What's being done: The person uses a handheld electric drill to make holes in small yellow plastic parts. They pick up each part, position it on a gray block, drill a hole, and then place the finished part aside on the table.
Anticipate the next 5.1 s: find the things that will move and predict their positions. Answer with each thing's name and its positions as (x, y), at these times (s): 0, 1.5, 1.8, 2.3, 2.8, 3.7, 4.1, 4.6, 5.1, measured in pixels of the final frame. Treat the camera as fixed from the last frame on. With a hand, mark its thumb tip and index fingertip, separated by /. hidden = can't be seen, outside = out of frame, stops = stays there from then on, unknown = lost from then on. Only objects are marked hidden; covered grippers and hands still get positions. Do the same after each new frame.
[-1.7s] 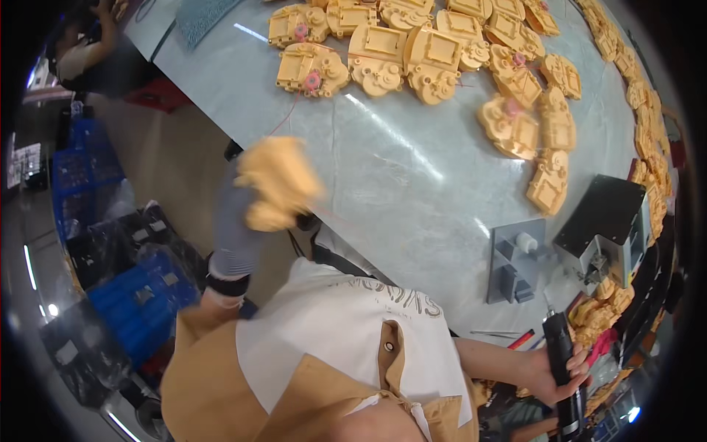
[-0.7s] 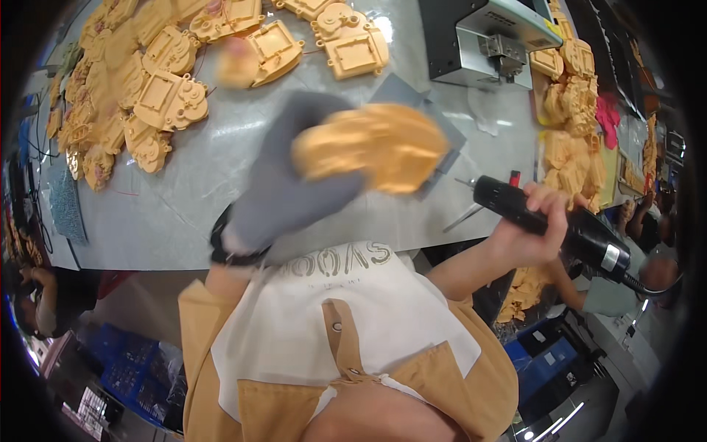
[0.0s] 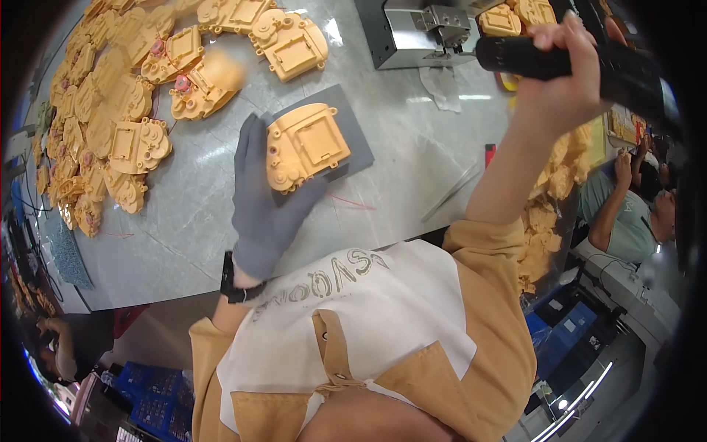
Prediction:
black electric drill: (574, 66) (465, 174) (438, 169) (428, 176) (405, 188) (394, 82) (321, 43) (490, 115) (543, 128)
yellow plastic housing: (307, 146) (334, 133) (325, 133) (325, 133) (321, 135) (316, 136) (319, 136) (320, 134) (331, 136)
left hand: (325, 184)/(270, 120) (335, 179)/(313, 115) (335, 197)/(323, 158) (324, 189)/(313, 174) (321, 185)/(310, 168) (325, 176)/(280, 113) (326, 173)/(288, 113) (318, 168)/(289, 108) (323, 172)/(313, 117)
right hand: (572, 34)/(570, 25) (467, 164)/(525, 80) (471, 162)/(513, 62) (457, 167)/(495, 62) (417, 183)/(484, 74) (353, 49)/outside (269, 45)/outside (491, 87)/(522, 23) (506, 92)/(562, 53)

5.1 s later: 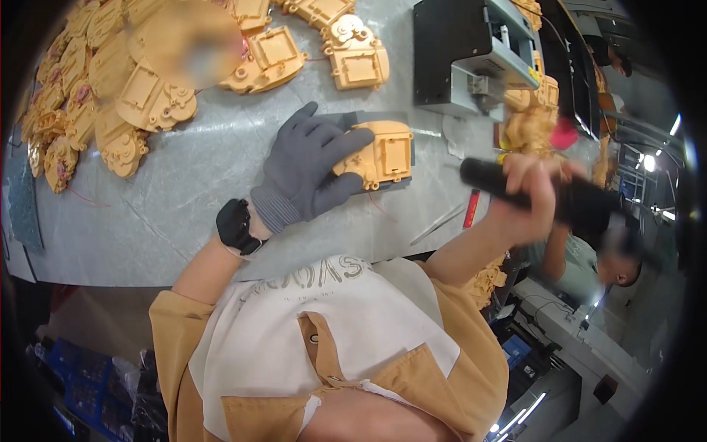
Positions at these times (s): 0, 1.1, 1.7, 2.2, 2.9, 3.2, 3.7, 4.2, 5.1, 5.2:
black electric drill: (552, 201) (468, 228) (475, 227) (472, 203) (486, 215) (504, 221) (516, 240) (530, 260) (574, 129) (568, 145)
left hand: (355, 184)/(366, 132) (368, 201)/(372, 132) (366, 197)/(371, 129) (370, 193)/(373, 126) (369, 240)/(377, 211) (384, 239)/(385, 230) (417, 245)/(443, 227) (441, 192)/(463, 188) (355, 149)/(365, 137) (355, 150)/(362, 138)
right hand: (539, 174)/(579, 158) (493, 239)/(535, 200) (494, 234)/(536, 202) (484, 203)/(517, 165) (534, 222)/(546, 186) (542, 231)/(558, 197) (546, 249)/(564, 224) (553, 276)/(570, 259) (553, 99)/(577, 100) (546, 118)/(573, 114)

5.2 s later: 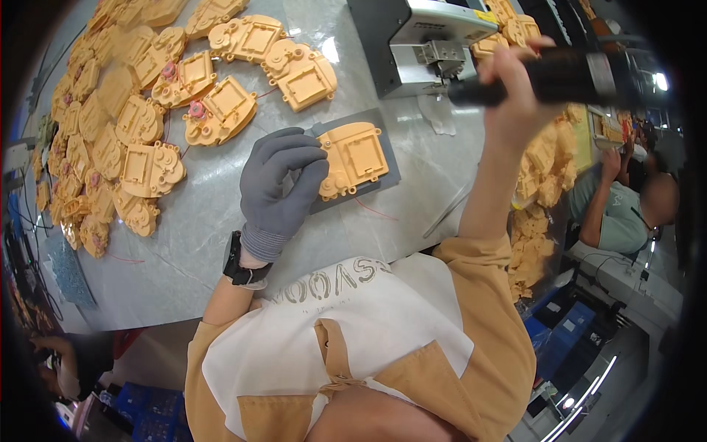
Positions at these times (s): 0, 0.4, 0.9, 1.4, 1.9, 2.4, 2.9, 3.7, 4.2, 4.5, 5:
black electric drill: (541, 80) (571, 195) (482, 214) (401, 224) (359, 217) (557, 84) (547, 181) (551, 103) (516, 58) (562, 171) (494, 207)
yellow plastic housing: (348, 159) (337, 161) (337, 161) (342, 159) (346, 161) (342, 159) (344, 160) (343, 159) (342, 161) (339, 161) (326, 164)
left hand: (316, 167)/(316, 154) outside (307, 147)/(294, 110) (342, 201)/(327, 141) (344, 201)/(330, 143) (342, 193)/(325, 141) (342, 196)/(326, 141) (343, 194)/(327, 137) (344, 195)/(326, 139) (340, 196)/(320, 140) (363, 230)/(375, 222)
right hand: (501, 57)/(533, 39) (572, 184)/(605, 147) (488, 216)/(545, 150) (385, 224)/(424, 160) (339, 210)/(362, 152) (539, 50)/(574, 37) (534, 133)/(578, 108) (522, 64)/(555, 62) (489, 46)/(520, 36) (572, 144)/(601, 119) (559, 218)/(580, 159)

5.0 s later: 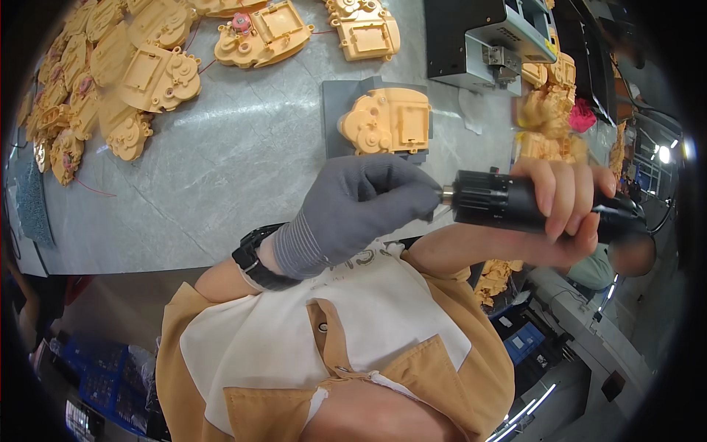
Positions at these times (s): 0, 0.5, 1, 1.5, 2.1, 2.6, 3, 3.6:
black electric drill: (547, 207) (540, 247) (542, 244) (546, 244) (547, 238) (541, 204) (534, 179) (568, 248)
yellow plastic housing: (386, 120) (386, 120) (386, 120) (386, 120) (386, 120) (388, 121) (386, 123) (417, 121)
left hand: (418, 198)/(427, 193) (389, 194)/(404, 183) (390, 193)/(403, 180) (402, 204)/(410, 182) (401, 203)/(405, 183) (369, 161)/(381, 99) (368, 161)/(379, 101) (392, 144)/(438, 92)
right hand: (596, 228)/(620, 189) (579, 295)/(621, 254) (565, 288)/(616, 245) (575, 290)/(633, 240) (571, 279)/(627, 226) (531, 186)/(583, 151) (492, 145)/(554, 126) (551, 214)/(580, 200)

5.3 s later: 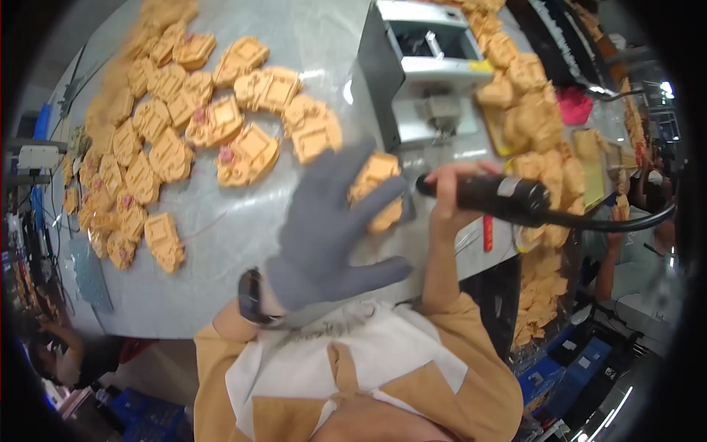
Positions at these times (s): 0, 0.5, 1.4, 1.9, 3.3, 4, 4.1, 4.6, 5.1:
black electric drill: (486, 194) (484, 193) (553, 132) (522, 230) (478, 222) (462, 229) (470, 220) (470, 221) (478, 216)
yellow plastic housing: (377, 191) (365, 191) (377, 198) (369, 193) (364, 195) (364, 196) (362, 196) (358, 200) (356, 198)
left hand: (368, 221)/(387, 189) (343, 222)/(364, 205) (369, 233)/(378, 180) (364, 229)/(351, 179) stops
right hand: (441, 168)/(483, 158) (443, 169)/(483, 159) (515, 95)/(562, 81) (488, 191)/(552, 158) (425, 192)/(500, 141) (408, 199)/(474, 160) (410, 193)/(477, 150) (416, 195)/(497, 144) (436, 200)/(507, 142)

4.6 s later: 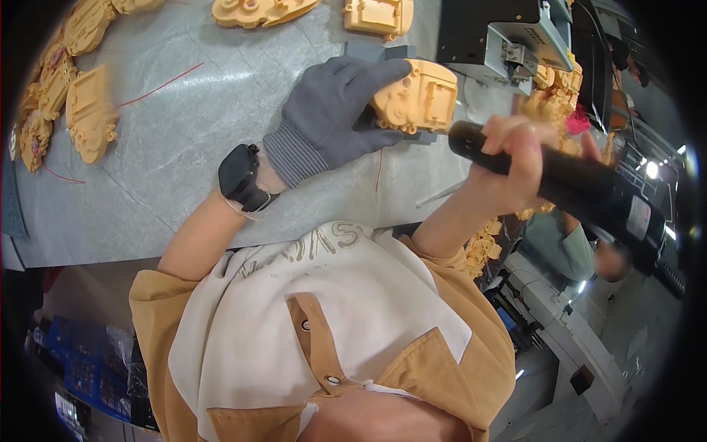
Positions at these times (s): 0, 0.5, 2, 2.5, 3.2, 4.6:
black electric drill: (558, 182) (554, 179) (542, 197) (539, 187) (566, 201) (550, 164)
yellow plastic housing: (415, 96) (414, 93) (417, 93) (417, 93) (415, 93) (427, 85)
left hand: (400, 133)/(415, 64) (402, 134)/(415, 63) (400, 141)/(415, 61) (395, 136)/(414, 63) (393, 136)/(402, 60) (408, 142)/(424, 110)
right hand: (528, 131)/(595, 132) (535, 145)/(592, 133) (510, 156)/(592, 131) (466, 128)/(545, 116) (560, 163)/(603, 160) (590, 179)/(617, 143)

